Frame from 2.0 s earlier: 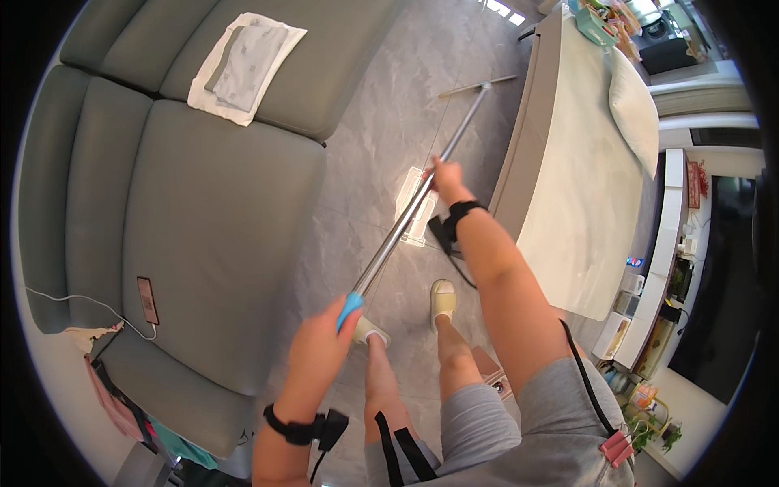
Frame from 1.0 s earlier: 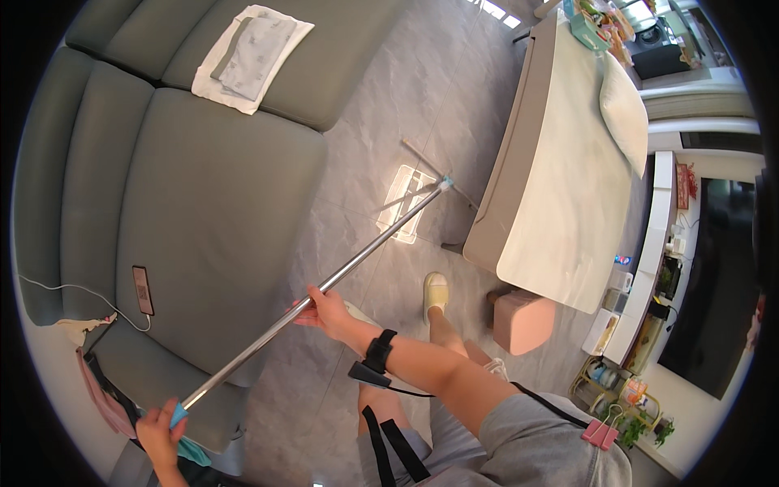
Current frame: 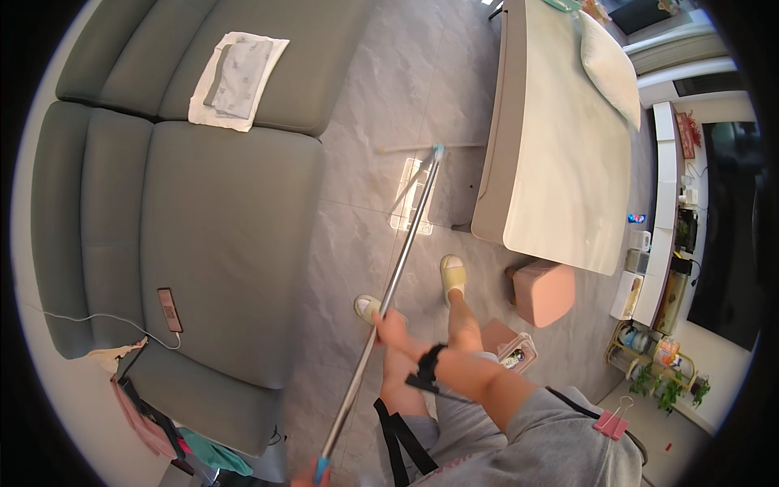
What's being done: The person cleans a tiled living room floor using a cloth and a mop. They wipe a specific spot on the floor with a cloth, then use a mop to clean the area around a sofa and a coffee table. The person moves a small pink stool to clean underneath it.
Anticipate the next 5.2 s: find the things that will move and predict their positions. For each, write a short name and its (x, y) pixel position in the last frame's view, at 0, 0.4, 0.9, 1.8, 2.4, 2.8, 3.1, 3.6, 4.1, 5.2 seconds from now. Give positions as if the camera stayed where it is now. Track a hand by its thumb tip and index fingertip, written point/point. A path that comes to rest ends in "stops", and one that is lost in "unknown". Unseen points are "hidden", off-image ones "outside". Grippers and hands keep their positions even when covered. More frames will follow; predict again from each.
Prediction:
steel-handled squeegee mop with blue grip: (389, 292) (367, 255) (323, 288) (424, 381) (418, 394) (448, 425) (459, 452) (465, 470) (472, 468) (489, 478)
left hand: (329, 468)/(315, 456) (243, 339)/(239, 316) (190, 451)/(184, 432) outside outside outside outside outside outside outside
right hand: (375, 313)/(379, 322) (389, 230)/(379, 239) (295, 302)/(291, 311) (409, 418)/(414, 425) (403, 412)/(411, 417) (431, 428)/(436, 433) (445, 458)/(449, 460) (458, 477)/(462, 478) (470, 480)/(476, 481) (489, 483)/(494, 483)

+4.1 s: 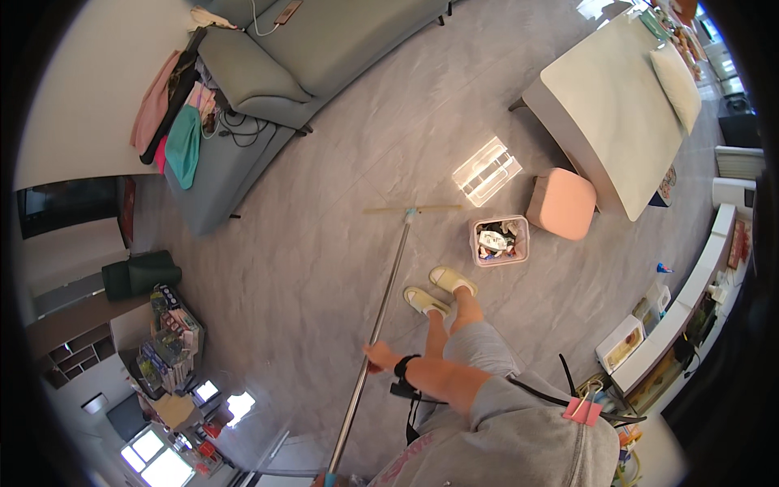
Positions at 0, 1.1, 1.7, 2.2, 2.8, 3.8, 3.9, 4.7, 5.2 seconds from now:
steel-handled squeegee mop with blue grip: (382, 314) (379, 381) (384, 391) (365, 376) (373, 412) (360, 393) (353, 367) (392, 409) (376, 409)
left hand: outside/(326, 482) outside outside (352, 485)/(343, 476) outside outside/(377, 484) (382, 465)/(371, 458) outside outside
right hand: (363, 344)/(367, 356) (371, 398)/(375, 407) (375, 397)/(378, 405) (360, 377)/(367, 383) (361, 420)/(365, 426) (368, 393)/(378, 399) (361, 363)/(370, 369) (405, 435)/(412, 436) (378, 410)/(385, 414)

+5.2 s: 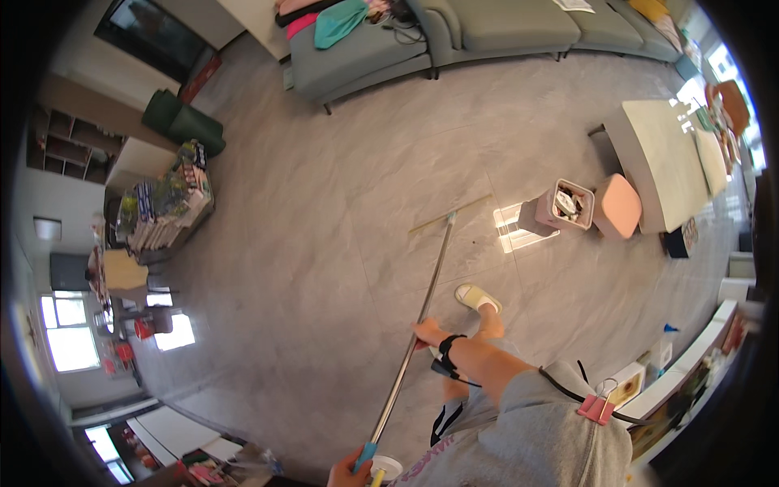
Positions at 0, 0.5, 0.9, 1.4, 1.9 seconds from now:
steel-handled squeegee mop with blue grip: (425, 307) (434, 351) (539, 377) (636, 369) (730, 297)
left hand: (367, 467)/(362, 453) (299, 486)/(297, 473) (416, 475)/(425, 463) (652, 435)/(652, 433) (744, 264)/(737, 273)
right hand: (411, 325)/(414, 336) (406, 336)/(400, 347) (510, 341)/(504, 340) (606, 328)/(601, 329) (634, 311)/(631, 312)

